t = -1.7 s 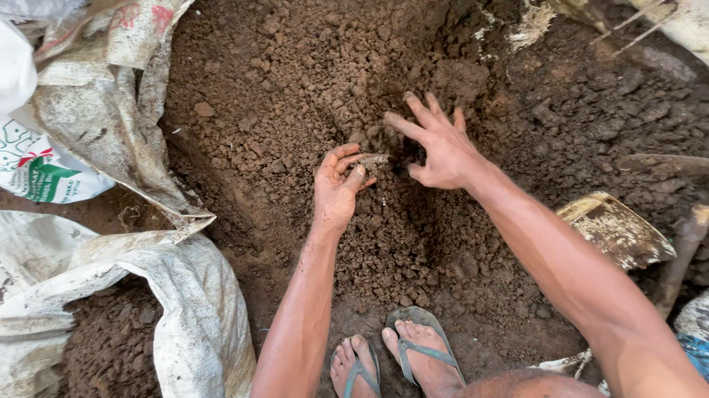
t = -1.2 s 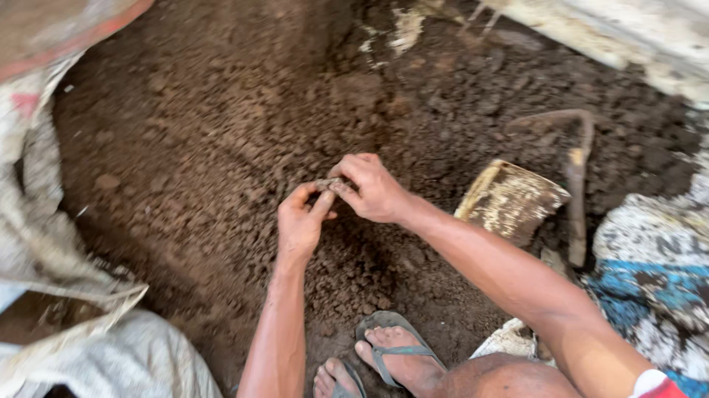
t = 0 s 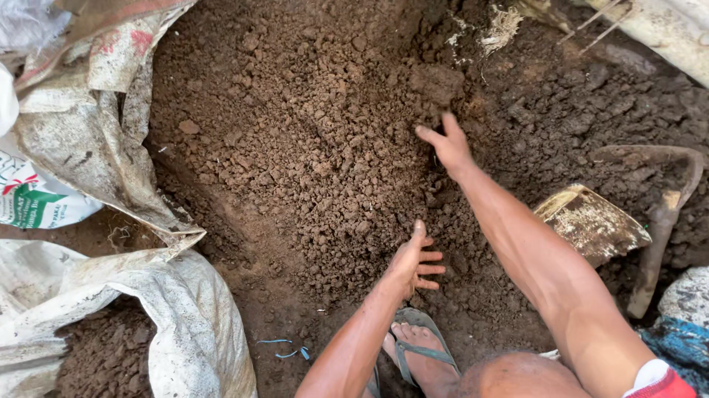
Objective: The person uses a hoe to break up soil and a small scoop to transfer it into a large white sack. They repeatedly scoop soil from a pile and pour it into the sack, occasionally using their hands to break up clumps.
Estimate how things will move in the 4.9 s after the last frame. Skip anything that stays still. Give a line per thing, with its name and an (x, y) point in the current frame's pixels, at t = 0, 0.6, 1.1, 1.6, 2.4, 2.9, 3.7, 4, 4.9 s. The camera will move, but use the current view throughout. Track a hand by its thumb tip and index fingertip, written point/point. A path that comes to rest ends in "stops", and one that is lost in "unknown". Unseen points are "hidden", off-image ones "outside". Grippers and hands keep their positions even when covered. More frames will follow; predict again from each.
left hand: (420, 223)/(429, 239) (385, 180)/(412, 179) (351, 128)/(351, 155) (364, 153)/(360, 152) (359, 187)/(350, 173) (347, 151)/(301, 136) (369, 129)/(363, 108) (361, 141)/(357, 120) (376, 223)/(357, 189)
right hand: (411, 128)/(439, 107) (398, 202)/(385, 172) (398, 130)/(401, 130) (424, 229)/(404, 202) (436, 197)/(413, 174) (375, 147)/(401, 106) (386, 126)/(378, 105) (409, 126)/(401, 131) (392, 165)/(386, 161)

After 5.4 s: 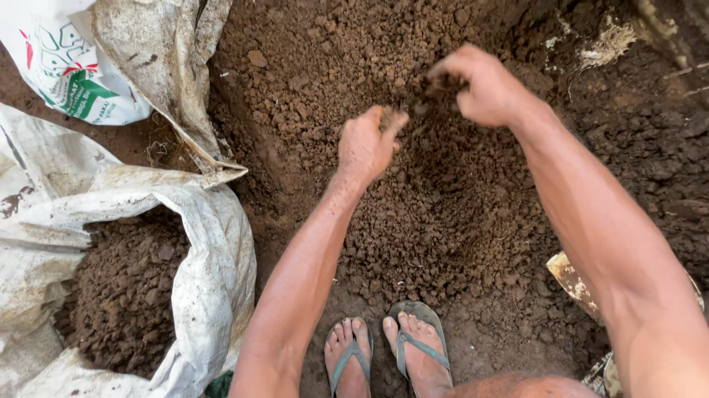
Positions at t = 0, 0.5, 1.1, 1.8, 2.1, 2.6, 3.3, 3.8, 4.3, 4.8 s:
large brown soil clod: (524, 87) (524, 87) (520, 90) (467, 152) (463, 121) (481, 132) hidden hidden hidden hidden
left hand: (401, 119)/(389, 122) (402, 173)/(391, 124) (442, 149)/(432, 152) (475, 202)/(454, 121) (474, 139)/(466, 84) (460, 105)/(461, 104) (436, 128)/(432, 140) (439, 213)/(450, 189) (440, 179)/(428, 180) (436, 211)/(405, 151)
right hand: (461, 93)/(431, 75) (433, 172)/(403, 149) (492, 127)/(507, 87) (472, 167)/(474, 127) (470, 133)/(478, 127) (478, 135)/(481, 114) (484, 151)/(485, 130) (503, 152)/(497, 137) (450, 91)/(494, 29) (450, 176)/(432, 147)

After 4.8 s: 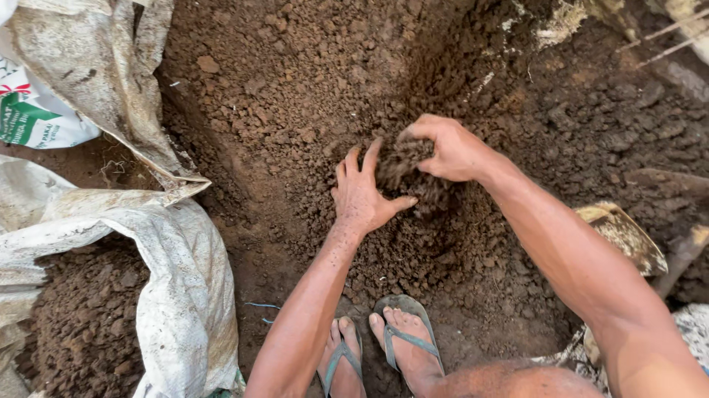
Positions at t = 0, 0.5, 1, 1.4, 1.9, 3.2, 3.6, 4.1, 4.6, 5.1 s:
left hand: (409, 203)/(371, 146) (404, 145)/(395, 147) (382, 163)/(420, 119) (446, 265)/(437, 283) (440, 200)/(450, 194) (421, 162)/(395, 115) (422, 167)/(383, 114) (396, 117)/(387, 97) (387, 106)/(383, 75) (379, 77)/(379, 107)
right hand: (418, 167)/(398, 139) (443, 107)/(466, 96) (496, 151)/(473, 89) (484, 243)/(488, 209) (470, 213)/(454, 193) (483, 78)/(490, 68) (459, 27)/(491, 8) (414, 129)/(413, 80) (389, 124)/(390, 94) (412, 127)/(437, 95)

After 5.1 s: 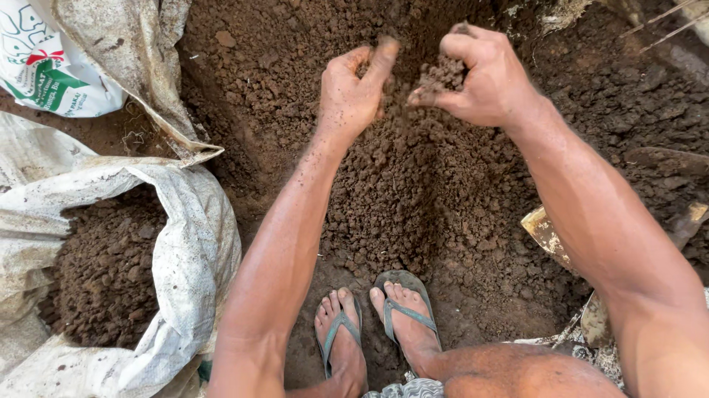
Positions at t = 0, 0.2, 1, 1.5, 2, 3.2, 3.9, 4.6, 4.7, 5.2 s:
dirty yellowish plastic scoop: (548, 234) (548, 234) (548, 234) (548, 234) (548, 234) (548, 234) (548, 234) (579, 197) (582, 163) (539, 179)
left hand: (386, 48)/(385, 81) (379, 55)/(378, 53) (411, 124)/(411, 94) (419, 132)/(416, 105) (386, 141)/(387, 130) (429, 124)/(414, 112) (439, 125)/(439, 112) (320, 140)/(311, 125) (327, 150)/(315, 133) (345, 159)/(329, 132)
right hand: (416, 98)/(440, 66) (439, 97)/(438, 65) (428, 119)/(419, 110) (446, 116)/(444, 103) (449, 88)/(444, 77) (466, 127)/(461, 116) outside (600, 184)/(594, 175) (620, 166)/(626, 147) (553, 177)/(596, 148)

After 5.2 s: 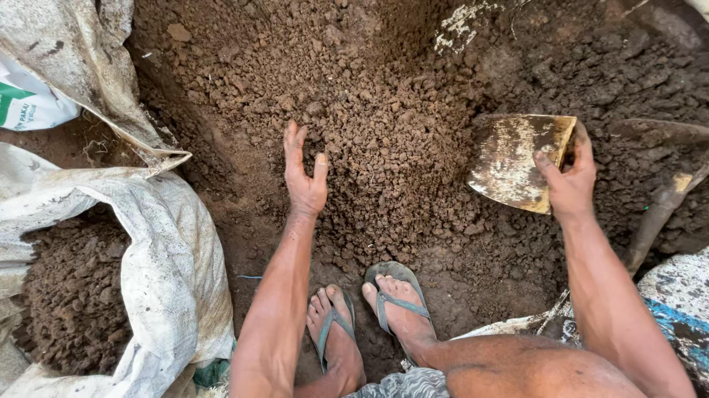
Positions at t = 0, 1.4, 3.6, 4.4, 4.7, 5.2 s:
dirty yellowish plastic scoop: (521, 161) hidden hidden (507, 238) (447, 220) (422, 189)
left hand: (321, 152)/(303, 125) (361, 115)/(342, 91) (231, 291)/(198, 232) (338, 200)/(308, 168) (362, 203)/(339, 167) (391, 185)/(369, 152)
right hand: (537, 154)/(579, 120) (481, 125)/(472, 113) unknown

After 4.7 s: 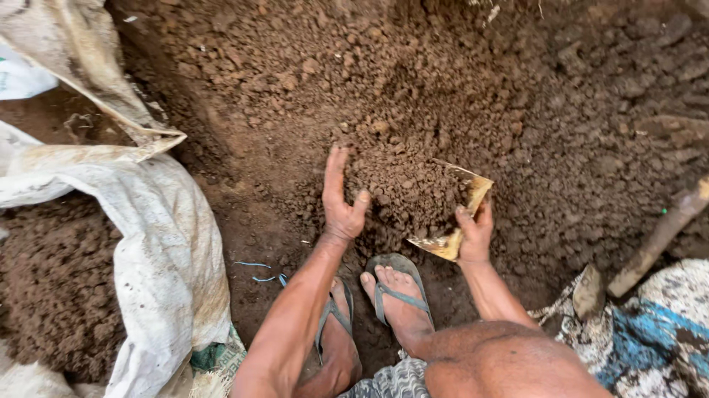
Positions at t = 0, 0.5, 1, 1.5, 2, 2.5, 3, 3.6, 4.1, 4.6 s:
dirty yellowish plastic scoop: (454, 210) (434, 173) (429, 109) outside outside (213, 81) outside outside outside (360, 91)
large open white woven sack: (83, 265) (83, 265) (83, 265) (83, 265) (92, 238) (95, 237) (87, 260) (50, 250) stops
left hand: (366, 189)/(342, 150) (398, 172)/(375, 136) (364, 129)/(307, 86) outside outside outside outside (313, 55)/(269, 1) (235, 19)/outside (373, 138)/(340, 101)
right hand: (459, 204)/(473, 183) (451, 171)/(448, 147) (447, 102)/(415, 73) outside outside (208, 87)/outside outside outside outside (388, 78)/(322, 63)

